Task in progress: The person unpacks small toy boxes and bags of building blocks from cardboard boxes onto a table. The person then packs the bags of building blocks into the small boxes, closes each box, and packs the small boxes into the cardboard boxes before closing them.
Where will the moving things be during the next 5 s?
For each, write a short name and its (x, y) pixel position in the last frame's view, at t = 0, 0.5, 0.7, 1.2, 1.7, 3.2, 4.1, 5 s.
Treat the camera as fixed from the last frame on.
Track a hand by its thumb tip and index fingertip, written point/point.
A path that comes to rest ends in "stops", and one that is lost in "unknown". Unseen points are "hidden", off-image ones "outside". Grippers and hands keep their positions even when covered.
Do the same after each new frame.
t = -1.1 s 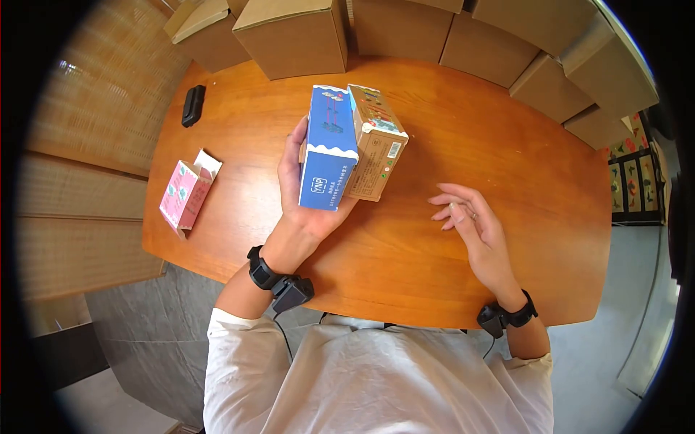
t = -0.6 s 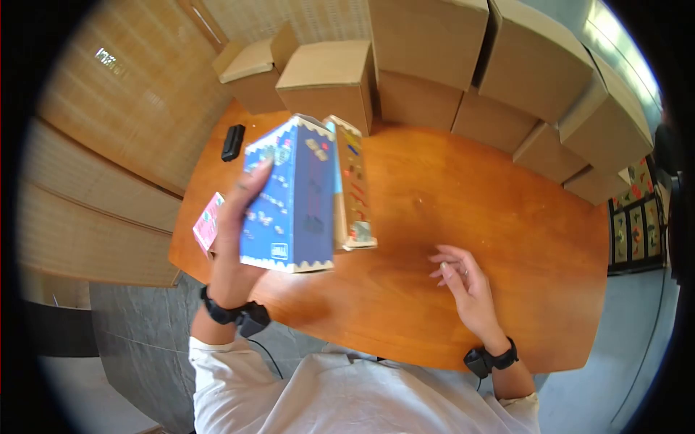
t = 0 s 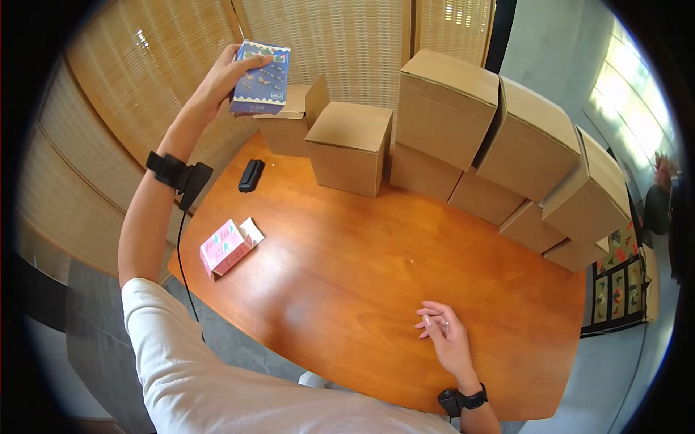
blue and brown toy boxes: (261, 80) (232, 109) (209, 133) (202, 144) (283, 107) (311, 111) hidden (308, 114)
left hand: (267, 55)/(253, 54) (230, 86)/(231, 88) (206, 109)/(208, 108) (205, 119)/(203, 119) (293, 91)/(287, 89) (305, 91)/(309, 93) (313, 115)/(313, 114) (280, 112)/(285, 106)
right hand: (427, 319)/(426, 304) (382, 290)/(379, 284) (288, 169)/(291, 163) (297, 118)/(298, 109) (298, 69)/(296, 67) (295, 72)/(295, 73) (297, 84)/(300, 83) (321, 80)/(334, 69)

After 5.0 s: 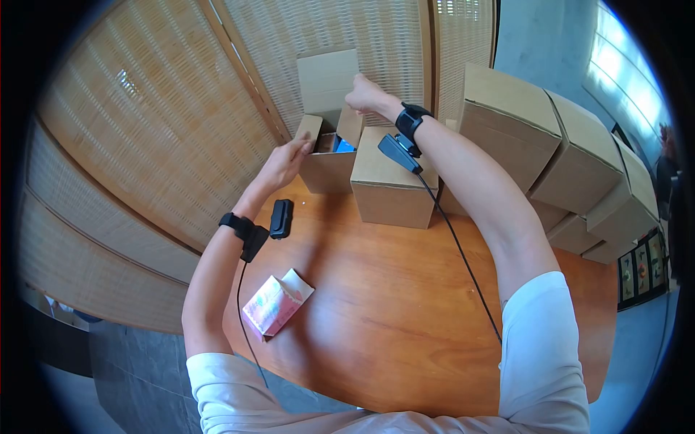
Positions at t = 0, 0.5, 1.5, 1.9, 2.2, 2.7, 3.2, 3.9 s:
left hand: (304, 146)/(308, 137) (314, 152)/(309, 154) (304, 150)/(308, 140) (303, 149)/(285, 126) (304, 153)/(297, 129) (307, 156)/(300, 131) (307, 162)/(303, 136) (311, 127)/(313, 133)
right hand: (345, 102)/(355, 87) (318, 101)/(336, 77) (350, 112)/(340, 100) (339, 149)/(335, 112) (340, 153)/(339, 133) (336, 155)/(349, 137) (336, 149)/(347, 144) (364, 216)/(359, 189)

